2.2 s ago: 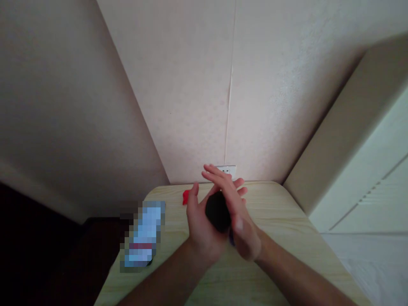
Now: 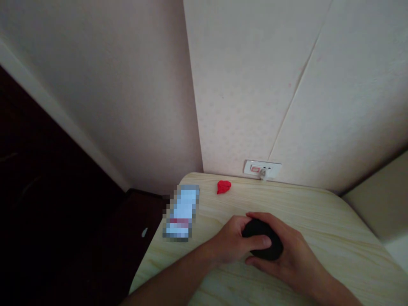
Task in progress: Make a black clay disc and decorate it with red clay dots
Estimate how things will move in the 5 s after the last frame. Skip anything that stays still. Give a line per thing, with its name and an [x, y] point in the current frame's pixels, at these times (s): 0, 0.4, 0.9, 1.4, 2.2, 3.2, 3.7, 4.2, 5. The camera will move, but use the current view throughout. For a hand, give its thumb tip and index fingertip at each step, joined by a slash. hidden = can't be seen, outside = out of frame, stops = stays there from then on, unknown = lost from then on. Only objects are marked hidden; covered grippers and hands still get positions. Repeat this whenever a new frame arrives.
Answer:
black clay disc: [263, 241] [244, 223] [244, 222] [245, 223] [247, 217] [248, 221] [248, 218] [252, 225] [253, 226]
left hand: [277, 247]/[272, 239] [256, 223]/[249, 212] [258, 228]/[252, 216] [262, 238]/[257, 224] [259, 221]/[255, 211] [266, 238]/[259, 219] [264, 233]/[256, 210] [266, 243]/[263, 224] [266, 233]/[262, 221]
right hand: [249, 256]/[249, 216] [239, 249]/[233, 209] [237, 246]/[230, 209] [239, 258]/[229, 208] [242, 233]/[236, 204] [245, 253]/[235, 205] [247, 231]/[237, 206] [248, 256]/[235, 209] [247, 259]/[235, 215]

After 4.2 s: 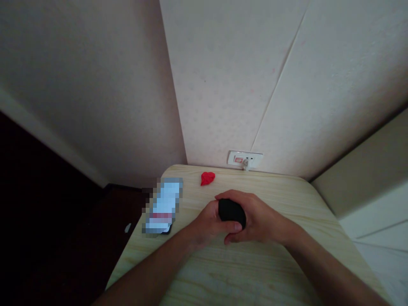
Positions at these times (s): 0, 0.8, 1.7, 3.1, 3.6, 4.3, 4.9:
left hand: [245, 231]/[243, 213] [244, 222]/[242, 210] [242, 212]/[240, 205] [239, 208]/[235, 205] [243, 214]/[240, 206] [243, 213]/[239, 204] [242, 212]/[237, 204]
right hand: [228, 244]/[216, 201] [227, 247]/[217, 207] [225, 238]/[218, 193] [221, 234]/[214, 191] [228, 244]/[215, 187] [226, 228]/[215, 192] [227, 239]/[216, 186]

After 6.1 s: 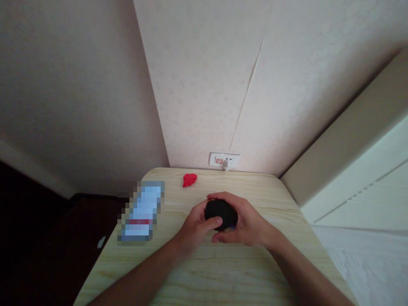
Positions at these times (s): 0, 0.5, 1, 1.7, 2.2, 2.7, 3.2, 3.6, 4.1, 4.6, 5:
black clay disc: [221, 215] [225, 217] [224, 217] [222, 224] [222, 225] [225, 220] [225, 219] [218, 220] [205, 210] stops
left hand: [226, 220]/[224, 207] [229, 223]/[228, 214] [233, 232]/[230, 217] [233, 227]/[230, 222] [235, 237]/[232, 225] [229, 238]/[225, 228] [229, 237]/[229, 222] [230, 226]/[228, 212] [215, 210]/[213, 202] [218, 214]/[214, 203] [219, 218]/[217, 202]
right hand: [214, 241]/[209, 197] [215, 233]/[216, 202] [216, 247]/[215, 199] [213, 257]/[213, 204] [214, 248]/[212, 209] [214, 249]/[217, 205] [216, 252]/[216, 203] [208, 248]/[211, 201] [200, 230]/[191, 196] [202, 237]/[192, 197] [203, 240]/[194, 202]

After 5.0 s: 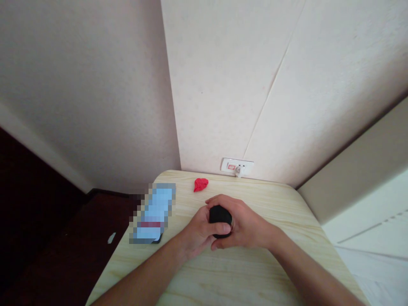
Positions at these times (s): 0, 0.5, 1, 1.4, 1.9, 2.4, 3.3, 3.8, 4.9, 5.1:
black clay disc: [221, 221] [221, 217] [222, 214] [225, 211] [221, 210] [222, 214] [212, 203] [218, 207] [214, 202] [215, 202]
left hand: [234, 230]/[231, 212] [230, 220]/[229, 211] [234, 225]/[232, 213] [231, 218]/[232, 209] [229, 213]/[227, 207] [230, 218]/[231, 209] [221, 205]/[218, 202] [223, 205]/[222, 201] [218, 199]/[214, 195] [218, 200]/[213, 196]
right hand: [215, 251]/[206, 209] [216, 241]/[208, 204] [214, 242]/[209, 202] [217, 233]/[215, 199] [214, 235]/[212, 197] [225, 241]/[214, 201] [221, 211]/[224, 217] [224, 211]/[232, 220] [222, 200]/[218, 196] [222, 199]/[219, 196]

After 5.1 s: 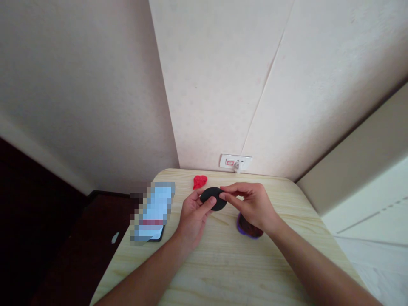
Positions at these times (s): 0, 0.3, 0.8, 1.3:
black clay disc: [214, 199] [212, 197] [217, 203] [218, 206]
left hand: [217, 197]/[212, 192] [217, 197]/[211, 191] [221, 198]/[217, 190] [220, 197]/[218, 199]
right hand: [221, 195]/[218, 192] [220, 195]/[218, 190] [220, 198]/[218, 201] [222, 201]/[216, 204]

